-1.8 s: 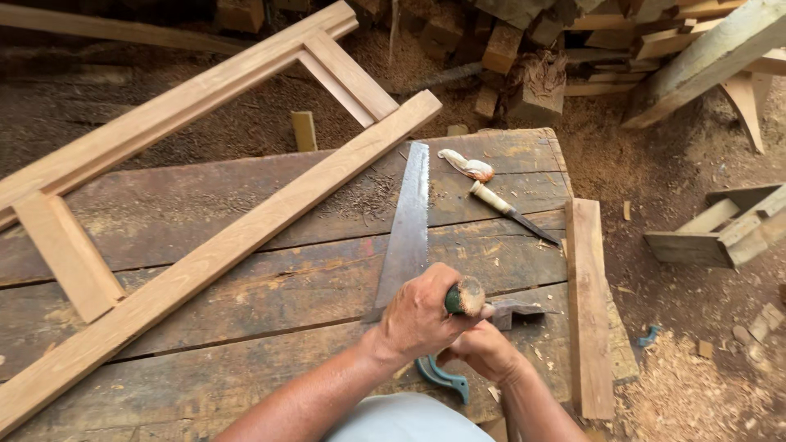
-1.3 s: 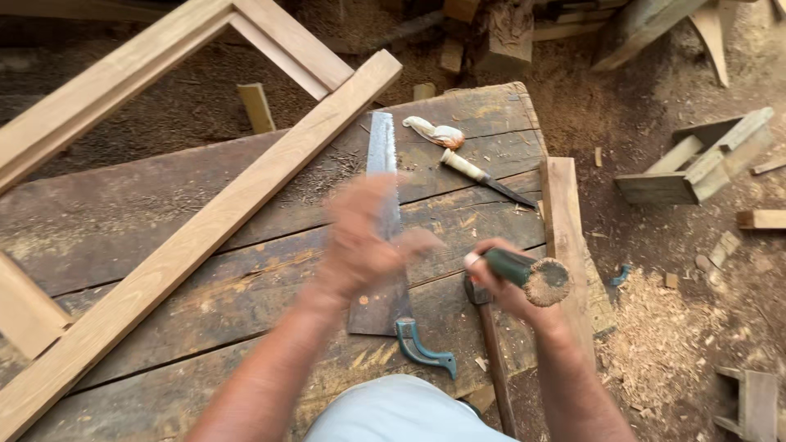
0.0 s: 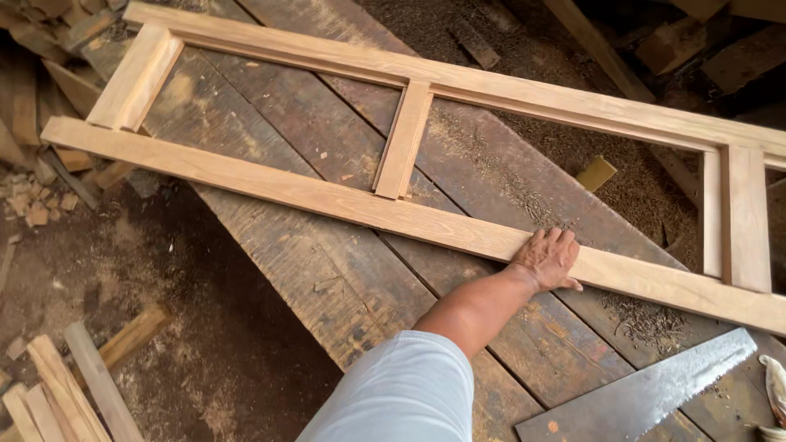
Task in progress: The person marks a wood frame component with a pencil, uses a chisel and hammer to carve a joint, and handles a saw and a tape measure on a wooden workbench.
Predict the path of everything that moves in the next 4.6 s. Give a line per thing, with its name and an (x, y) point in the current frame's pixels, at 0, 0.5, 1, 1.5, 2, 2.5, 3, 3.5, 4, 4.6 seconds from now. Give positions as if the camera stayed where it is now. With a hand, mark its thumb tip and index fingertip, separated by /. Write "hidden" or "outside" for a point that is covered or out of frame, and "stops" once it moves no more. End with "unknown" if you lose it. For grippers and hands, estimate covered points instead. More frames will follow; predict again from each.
wooden door frame: (403, 153) (507, 226) (525, 258) (515, 257) (513, 263) (514, 268) (533, 262) (527, 267) (533, 271) (519, 257)
hand saw with teal handle: (639, 395) outside outside outside outside outside outside outside outside outside
left hand: (580, 291)/(569, 247) (522, 317)/(516, 272) (491, 347)/(491, 300) (485, 356)/(480, 312) (477, 374)/(471, 330) (478, 366)/(477, 324) (480, 311)/(458, 310) (467, 309)/(450, 313) (450, 299)/(432, 306) (474, 306)/(457, 307)

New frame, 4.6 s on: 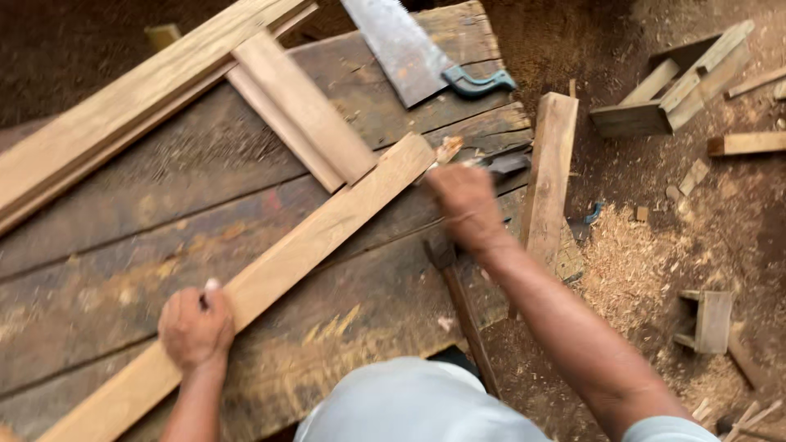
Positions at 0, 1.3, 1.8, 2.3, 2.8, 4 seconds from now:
wooden door frame: (184, 215) (175, 237) stops
green-handled chisel: (476, 172) (441, 235) (430, 225) (428, 226) (424, 218) (420, 185)
adze-head hammer with wooden handle: (458, 301) (472, 312) (465, 295) (464, 292) (479, 293) (675, 336)
left hand: (214, 287)/(207, 305) (480, 272)/(473, 265) (450, 263)/(461, 246) (449, 258)/(457, 242) (451, 248)/(450, 230) (434, 196)/(424, 189)
right hand: (447, 185)/(432, 176) (459, 321)/(475, 302) (457, 316)/(461, 297) (459, 317)/(463, 303) (473, 327)/(474, 315) (581, 304)/(587, 305)

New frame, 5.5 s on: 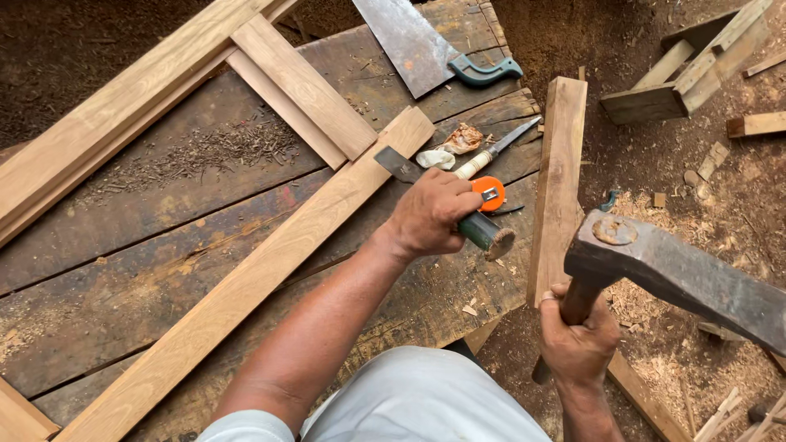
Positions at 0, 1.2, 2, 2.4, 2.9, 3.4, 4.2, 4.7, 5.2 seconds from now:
green-handled chisel: (445, 203) (426, 178) (416, 135) (332, 81) (434, 102) (447, 114) (450, 125) (441, 107) (415, 90)
adze-head hammer with wooden handle: (608, 270) (532, 214) (616, 184) (518, 222) (552, 242) (553, 253) (567, 181) (570, 134) (492, 94)
left hand: (468, 215)/(467, 212) (457, 185)/(448, 179) (433, 135)/(430, 131) (362, 83)/(351, 70) (463, 131)/(459, 109) (468, 145)/(467, 124) (452, 155)/(460, 138) (446, 136)/(450, 119) (433, 121)/(422, 105)
right hand: (552, 293)/(554, 294) (523, 257)/(525, 260) (538, 220)/(547, 214) (501, 262)/(508, 270) (514, 279)/(520, 278) (509, 293)/(518, 288) (520, 228)/(523, 221) (539, 186)/(543, 185) (524, 169)/(519, 170)

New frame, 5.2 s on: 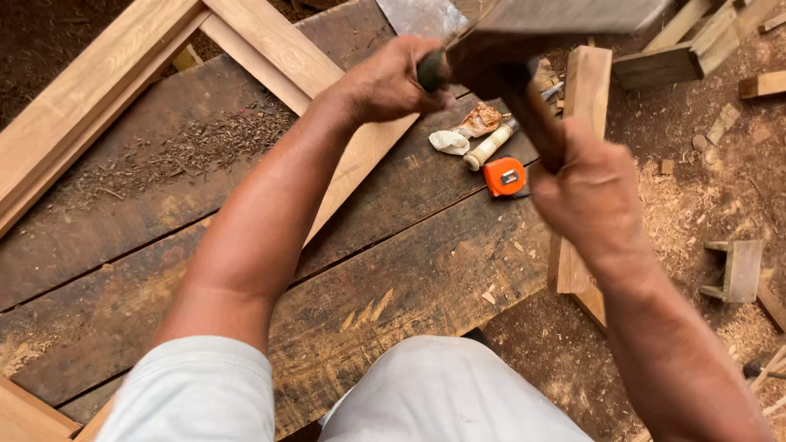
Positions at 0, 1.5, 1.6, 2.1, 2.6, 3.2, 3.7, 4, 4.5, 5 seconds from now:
wooden door frame: (172, 184) (197, 204) (211, 215) (277, 254) (341, 262) stops
green-handled chisel: (432, 71) (286, 243) (295, 265) (343, 341) (408, 279) (568, 300) (551, 304) (545, 300) (533, 297) (518, 281)
adze-head hammer with wooden handle: (522, 74) (513, 307) (517, 318) (535, 333) (564, 383) (533, 428) outside outside outside (639, 372)
left hand: (452, 105)/(440, 88) (341, 225)/(319, 201) (352, 245)/(329, 219) (395, 329)/(377, 304) (449, 300)/(432, 282) (578, 343)/(575, 319) (555, 343)/(557, 322) (547, 335)/(541, 317) (529, 325)/(535, 315) (520, 310)/(524, 295)
right hand: (557, 156)/(553, 157) (516, 365)/(517, 356) (520, 366)/(523, 357) (528, 380)/(532, 376) (535, 394)/(544, 383) (511, 425)/(516, 415) outside outside (567, 431)/(575, 439) (597, 403)/(601, 404)

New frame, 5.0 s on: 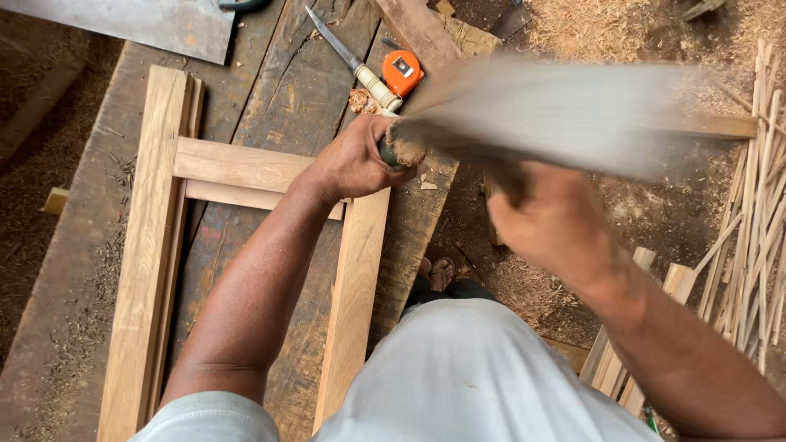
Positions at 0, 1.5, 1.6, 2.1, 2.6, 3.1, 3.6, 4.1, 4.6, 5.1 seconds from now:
green-handled chisel: (393, 150) (409, 129) (408, 129) (426, 149) (399, 159) (357, 130) (401, 126) (404, 130) (414, 149) (382, 153)
adze-head hammer with wooden handle: (516, 135) (575, 172) (576, 173) (578, 163) (539, 165) (559, 158) (576, 166) (578, 173) (557, 161) (484, 146)
left hand: (415, 170)/(411, 156) (445, 152)/(432, 137) (442, 153)/(429, 139) (441, 170)/(443, 155) (421, 177)/(423, 156) (394, 138)/(372, 142) (435, 148)/(422, 138) (434, 150)/(423, 140) (431, 169)/(435, 150) (409, 172)/(404, 155)
right hand: (506, 190)/(508, 189) (534, 221)/(537, 221) (533, 221)/(537, 223) (529, 210)/(534, 215) (508, 196)/(514, 203) (518, 197)/(521, 205) (532, 206)/(534, 211) (529, 213)/(532, 215) (513, 205)/(517, 210) (496, 191)/(494, 194)

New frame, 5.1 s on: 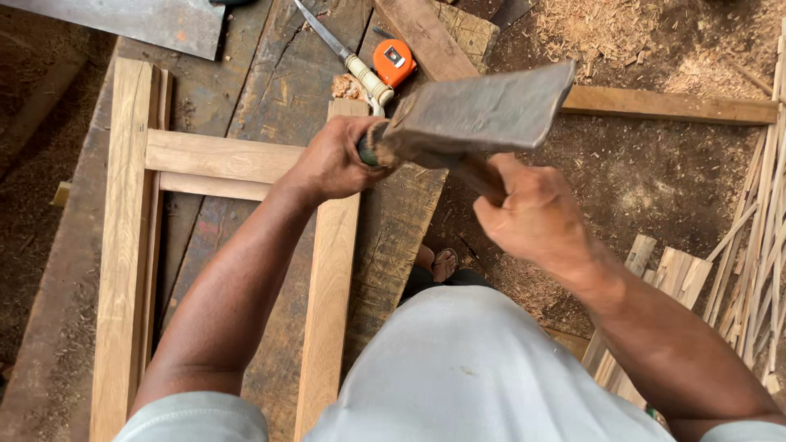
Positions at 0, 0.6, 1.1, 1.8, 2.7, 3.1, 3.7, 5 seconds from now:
green-handled chisel: (371, 150) (258, 130) (364, 124) (382, 147) (267, 144) (338, 117) (352, 122) (289, 127)
adze-head hammer with wooden handle: (473, 141) (471, 149) (523, 157) (514, 163) (452, 169) (507, 151) (512, 161) (444, 162)
left hand: (398, 169)/(394, 152) (293, 121)/(276, 118) (401, 139)/(389, 131) (406, 162)/(406, 144) (320, 141)/(305, 142) (376, 132)/(358, 134) (386, 139)/(375, 130) (327, 119)/(313, 125)
right hand: (486, 187)/(484, 191) (472, 207)/(479, 209) (494, 211)/(496, 210) (491, 212)/(495, 216) (456, 206)/(458, 201) (479, 202)/(482, 206) (486, 208)/(488, 212) (457, 208)/(458, 204)

